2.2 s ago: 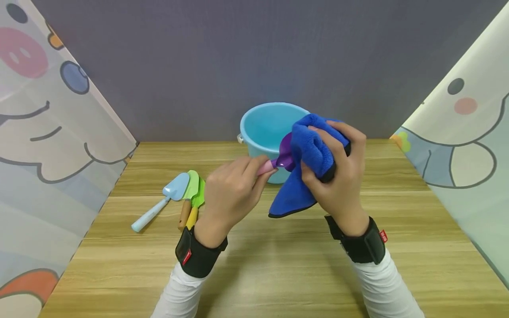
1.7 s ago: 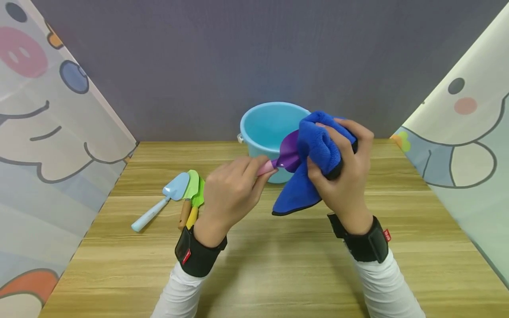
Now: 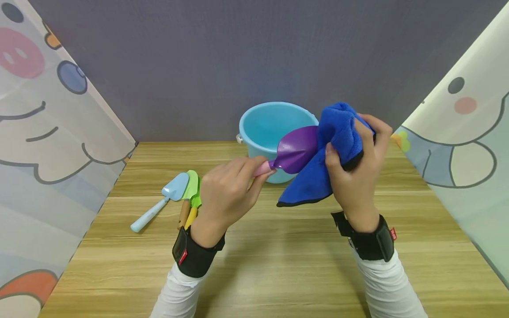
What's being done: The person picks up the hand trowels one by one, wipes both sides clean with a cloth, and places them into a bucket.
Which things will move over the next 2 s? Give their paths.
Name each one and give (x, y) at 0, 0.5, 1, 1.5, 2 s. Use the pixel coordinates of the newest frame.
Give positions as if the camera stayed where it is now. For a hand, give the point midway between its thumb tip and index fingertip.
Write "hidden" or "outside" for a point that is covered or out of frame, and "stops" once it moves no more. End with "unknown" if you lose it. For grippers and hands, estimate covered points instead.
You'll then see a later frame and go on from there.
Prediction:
purple trowel with pink handle: (278, 163) (272, 158) (267, 154) (271, 126) (278, 129)
blue cloth: (329, 150) (333, 145) (332, 146) (342, 143) (349, 143)
left hand: (268, 166) (264, 162) (262, 163) (260, 135) (268, 127)
right hand: (340, 130) (343, 128) (341, 128) (352, 123) (358, 124)

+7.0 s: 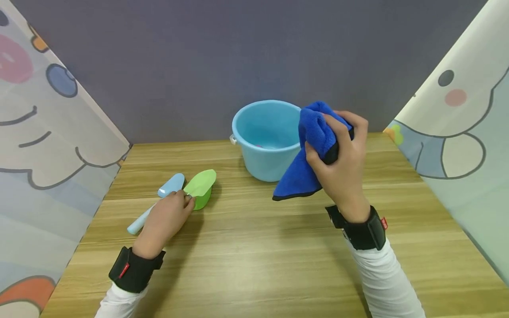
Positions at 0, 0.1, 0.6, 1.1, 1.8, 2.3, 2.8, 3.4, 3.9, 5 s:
blue cloth: (313, 148) (312, 147) (314, 148) (312, 148) (293, 152) (275, 158) (267, 161) (263, 161) (263, 163) (268, 157)
light green trowel with wooden handle: (190, 194) (191, 193) (205, 180) (226, 165) (259, 141) (281, 123) (286, 125) (286, 124) (286, 126) (290, 128)
left hand: (182, 207) (185, 205) (198, 191) (220, 173) (254, 152) (257, 154) (251, 161) (250, 164) (249, 165) (254, 164)
right hand: (317, 128) (317, 128) (319, 128) (317, 131) (292, 138) (270, 153) (261, 159) (254, 165) (250, 167) (257, 164)

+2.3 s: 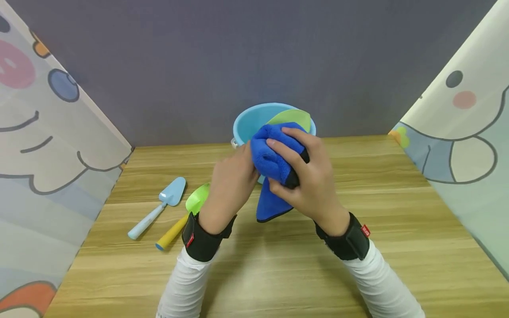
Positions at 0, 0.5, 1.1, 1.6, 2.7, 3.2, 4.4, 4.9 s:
blue cloth: (274, 164) (265, 167) (262, 168) (261, 170) (267, 164) (270, 162) (279, 160) (279, 159)
light green trowel with wooden handle: (282, 126) (285, 129) (285, 128) (286, 130) (290, 131) (291, 129) (299, 125) (300, 124)
left hand: (256, 159) (250, 166) (249, 170) (248, 171) (253, 170) stops
right hand: (269, 159) (259, 165) (252, 172) (248, 174) (256, 171) (261, 167) (274, 161) (272, 161)

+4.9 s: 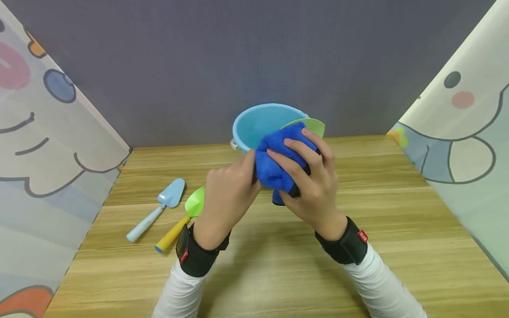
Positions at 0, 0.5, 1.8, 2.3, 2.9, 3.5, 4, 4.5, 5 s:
blue cloth: (282, 161) (283, 160) (305, 148) (312, 147) (322, 145) (334, 141) (332, 142) (336, 143) (299, 158)
light green trowel with wooden handle: (302, 125) (304, 124) (269, 155) (268, 155) (269, 156) (270, 158) (262, 150) stops
left hand: (256, 169) (257, 169) (258, 164) (257, 164) (257, 163) (258, 165) (258, 160) (254, 154) (256, 152)
right hand: (274, 162) (275, 161) (299, 145) (306, 138) (320, 131) (337, 124) (335, 126) (338, 128) (292, 155)

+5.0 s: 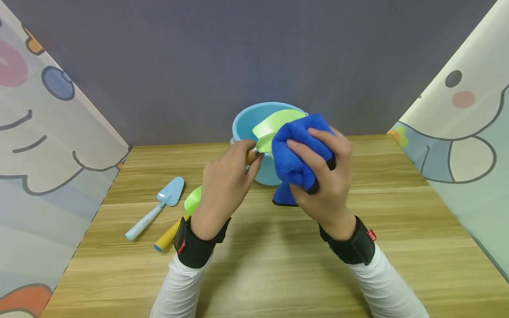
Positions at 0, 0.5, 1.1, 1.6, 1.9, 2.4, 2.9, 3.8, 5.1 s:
blue cloth: (299, 157) (274, 164) (275, 163) (276, 163) (276, 163) (275, 163) (277, 163) stops
light green trowel with wooden handle: (259, 147) (278, 125) stops
left hand: (256, 150) (256, 154) (257, 155) (258, 156) (258, 156) (258, 156) (258, 158) stops
right hand: (292, 154) (267, 165) (265, 164) (265, 163) (265, 163) (265, 162) (265, 163) (267, 167) (269, 164)

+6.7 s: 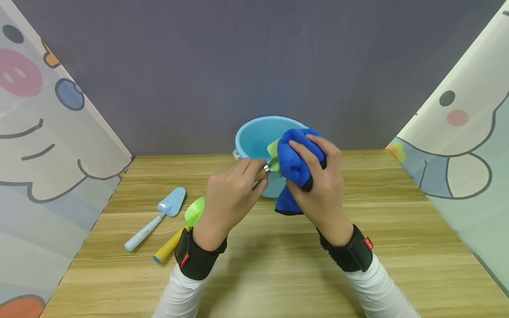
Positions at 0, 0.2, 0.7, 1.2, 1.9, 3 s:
blue cloth: (297, 167) (301, 165) (314, 160) (320, 156) (321, 157) (330, 155)
right hand: (291, 158) (295, 155) (310, 147) (320, 142) (321, 141) (332, 137)

